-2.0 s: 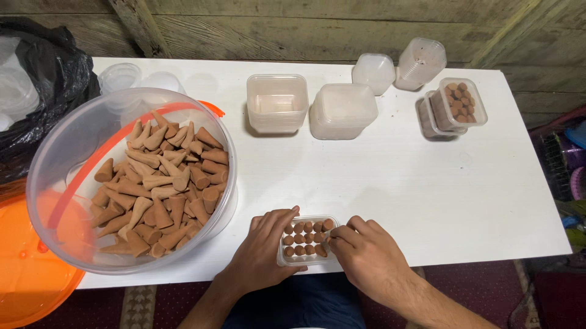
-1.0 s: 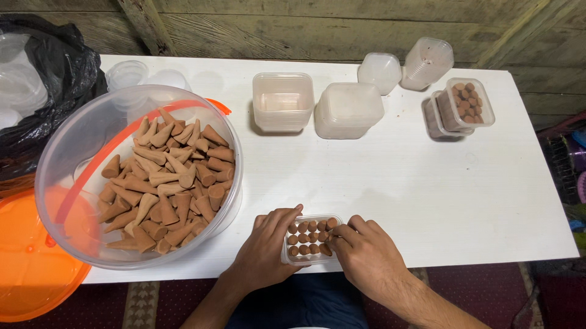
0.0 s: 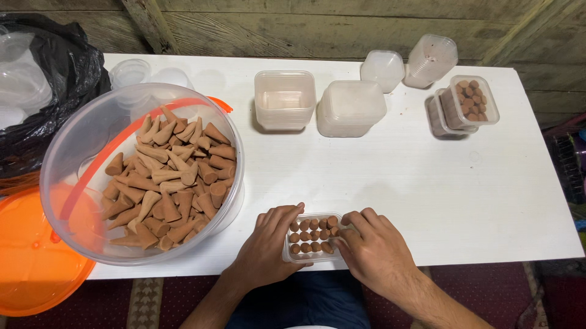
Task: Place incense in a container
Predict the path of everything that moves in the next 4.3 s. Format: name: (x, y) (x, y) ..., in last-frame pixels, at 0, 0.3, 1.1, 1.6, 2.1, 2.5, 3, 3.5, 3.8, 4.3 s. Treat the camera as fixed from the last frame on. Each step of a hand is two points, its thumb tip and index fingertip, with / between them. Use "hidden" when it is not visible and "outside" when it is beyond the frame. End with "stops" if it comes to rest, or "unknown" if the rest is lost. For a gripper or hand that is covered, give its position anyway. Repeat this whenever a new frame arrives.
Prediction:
left hand: (314, 267)/(302, 208) (312, 263)/(302, 207) (305, 258)/(301, 206) (306, 262)/(299, 206) (306, 298)/(297, 216) (220, 326)/(234, 276) (95, 170)/(105, 143) (120, 123)/(130, 113) (127, 125)/(131, 123) (116, 179)/(117, 159)
right hand: (336, 240)/(343, 236) (350, 227)/(347, 216) (350, 230)/(338, 206) (346, 229)/(337, 206) (361, 213)/(356, 185) (305, 171)/(295, 137) (212, 114)/(197, 88) (205, 108)/(183, 73) (206, 109)/(185, 73) (206, 111)/(188, 75)

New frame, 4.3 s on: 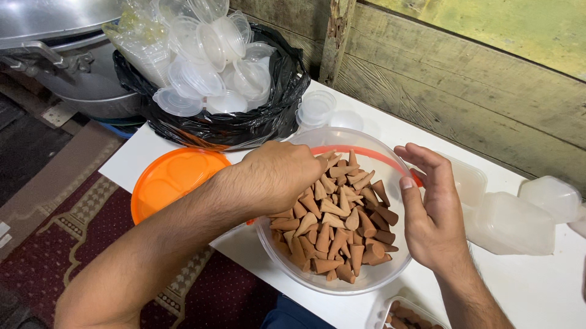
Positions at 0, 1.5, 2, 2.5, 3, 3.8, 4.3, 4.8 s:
brown incense cone: hidden hidden (453, 296) outside outside outside outside outside
left hand: (299, 194)/(306, 177) (302, 216)/(307, 196) (420, 286)/(450, 293) outside outside/(432, 308) outside/(424, 311) outside/(423, 310) outside/(421, 309)
right hand: (407, 181)/(410, 146) (415, 180)/(419, 150) (468, 304)/(452, 276) outside outside outside outside outside

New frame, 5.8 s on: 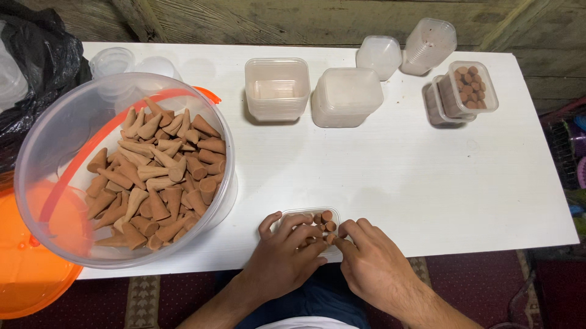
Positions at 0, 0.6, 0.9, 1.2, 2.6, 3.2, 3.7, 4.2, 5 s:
left hand: (324, 258)/(327, 243) (332, 242)/(325, 247) (334, 241)/(327, 238) (334, 236)/(327, 237) (326, 237)/(322, 244) (278, 264)/(287, 241) (71, 207)/(85, 194) (99, 180)/(110, 170) (101, 178)/(128, 144)
right hand: (350, 257)/(335, 242) (357, 258)/(337, 242) (356, 258)/(337, 241) (358, 259)/(336, 233) (361, 252)/(345, 225) (350, 234)/(340, 200) (249, 160)/(224, 136) (157, 124)/(127, 106) (168, 127)/(130, 123)

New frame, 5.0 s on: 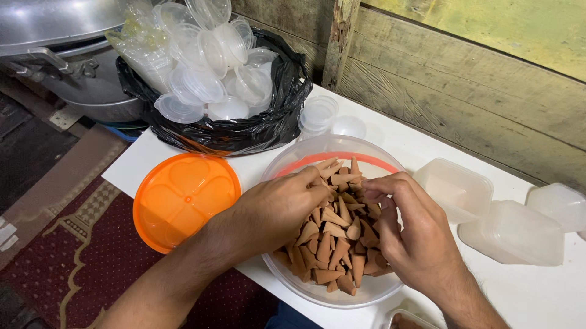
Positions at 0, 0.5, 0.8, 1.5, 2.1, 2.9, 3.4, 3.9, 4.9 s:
brown incense cone: (340, 252) (340, 252) (340, 252) (342, 245) outside outside outside outside outside
left hand: (306, 206)/(334, 190) (307, 206)/(318, 200) (310, 208)/(316, 205) (319, 203)/(322, 201) (394, 320)/(427, 326) (413, 309)/(424, 302) (412, 315)/(423, 305) stops
right hand: (391, 205)/(367, 188) (351, 250)/(339, 235) (352, 253)/(336, 235) (359, 244)/(351, 236) outside outside outside outside outside

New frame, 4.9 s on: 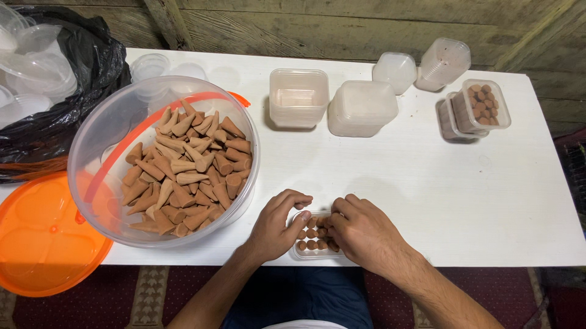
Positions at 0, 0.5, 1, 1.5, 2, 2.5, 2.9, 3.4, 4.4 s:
left hand: (306, 213)/(310, 201) (305, 212)/(311, 201) (305, 212)/(311, 201) (306, 212)/(311, 201) (306, 212)/(311, 202) (306, 213)/(312, 203) (306, 212)/(312, 202) (305, 212)/(312, 202) (301, 249)/(303, 227)
right hand: (334, 225)/(339, 227) (332, 228)/(333, 225) (336, 229)/(335, 224) (335, 229)/(332, 223) (336, 228)/(338, 227) (335, 230)/(336, 226) (335, 230)/(331, 223) (335, 230)/(333, 224) (343, 192)/(326, 194)

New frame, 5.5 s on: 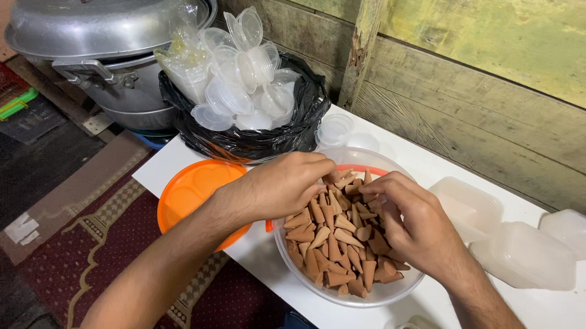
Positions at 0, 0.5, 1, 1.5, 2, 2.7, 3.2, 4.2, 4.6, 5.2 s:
brown incense cone: hidden hidden hidden hidden hidden hidden hidden (406, 268) outside outside
left hand: (321, 186)/(333, 183) (313, 181)/(329, 184) (302, 184)/(354, 172) (307, 192)/(328, 183) (312, 195)/(343, 177) (318, 179)/(322, 185) (319, 201)/(325, 186) (383, 264)/(376, 261) outside outside/(432, 325)
right hand: (388, 203)/(363, 194) (387, 206)/(363, 201) (390, 209)/(363, 204) (382, 209)/(363, 202) (380, 209)/(362, 203) (376, 210)/(364, 203) (375, 209)/(364, 205) (428, 297)/(437, 277) outside outside

